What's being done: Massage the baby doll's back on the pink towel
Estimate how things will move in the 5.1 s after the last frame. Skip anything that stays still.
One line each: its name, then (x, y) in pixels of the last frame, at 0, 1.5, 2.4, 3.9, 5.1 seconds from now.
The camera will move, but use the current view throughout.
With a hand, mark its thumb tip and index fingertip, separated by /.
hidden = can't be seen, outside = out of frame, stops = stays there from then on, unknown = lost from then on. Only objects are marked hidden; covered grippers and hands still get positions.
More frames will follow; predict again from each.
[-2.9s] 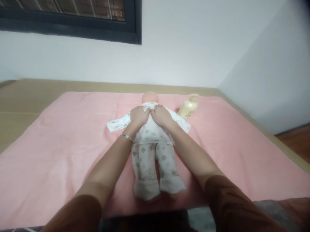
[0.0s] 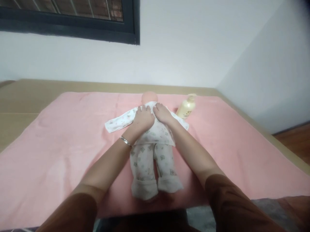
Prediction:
left hand: (152, 114)/(150, 106) (147, 110)/(144, 106) (148, 113)/(147, 110) (147, 109)/(145, 111) (144, 108)/(145, 106)
right hand: (155, 107)/(154, 108) (150, 108)/(154, 104) (152, 108)/(156, 106) (150, 111)/(152, 110) (152, 106)/(153, 96)

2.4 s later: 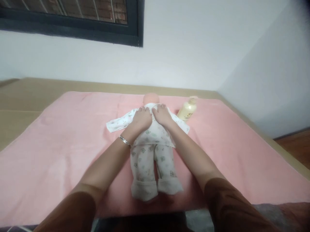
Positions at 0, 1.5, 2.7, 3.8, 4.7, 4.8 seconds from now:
left hand: (149, 114)/(148, 110) (148, 109)/(146, 111) stops
right hand: (153, 108)/(157, 107) (151, 112)/(153, 111) (153, 107)/(154, 97) (153, 109)/(151, 102) (156, 102)/(154, 90) (173, 91)/(176, 75)

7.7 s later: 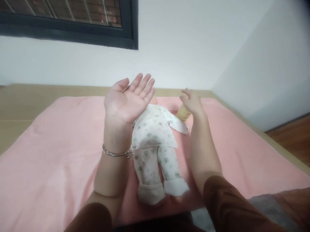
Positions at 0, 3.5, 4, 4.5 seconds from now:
left hand: (129, 83)/(137, 72) (190, 102)/(201, 73) (179, 121)/(149, 97) (185, 101)/(209, 87)

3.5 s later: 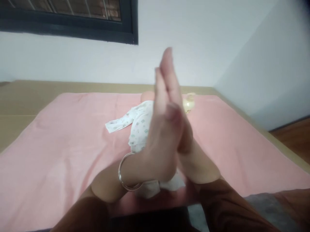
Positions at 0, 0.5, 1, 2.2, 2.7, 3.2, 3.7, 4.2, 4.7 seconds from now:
baby doll in white patterned pajamas: (143, 135) (143, 135) (143, 135) (153, 137) stops
left hand: (174, 94)/(191, 65) (168, 115)/(138, 91) (175, 94)/(201, 80) (143, 108)/(142, 103) (139, 108)/(142, 106) stops

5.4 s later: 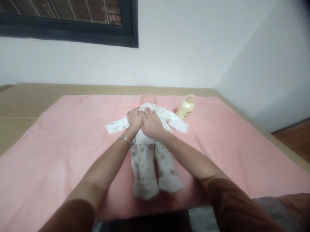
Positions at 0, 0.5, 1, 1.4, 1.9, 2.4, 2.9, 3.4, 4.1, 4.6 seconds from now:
left hand: (140, 111)/(143, 110) (147, 112)/(144, 106) unknown
right hand: (144, 122)/(143, 111) (152, 109)/(157, 104) (148, 115)/(151, 108) (152, 108)/(154, 109) (151, 112)/(154, 113) (150, 113)/(154, 111) (151, 109)/(154, 109) (151, 110)/(156, 105) (151, 112)/(155, 113) (153, 108)/(154, 111)

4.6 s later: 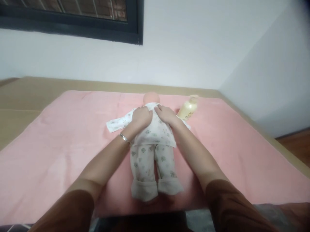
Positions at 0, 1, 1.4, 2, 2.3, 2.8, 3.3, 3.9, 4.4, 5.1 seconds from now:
right hand: (155, 107)/(156, 110) (154, 108)/(157, 109) (151, 115)/(154, 108) (153, 108)/(157, 110) (154, 108)/(158, 109) (154, 107)/(156, 110) (153, 108)/(156, 109) (153, 108)/(154, 111) (153, 112)/(154, 111) (154, 108)/(156, 109)

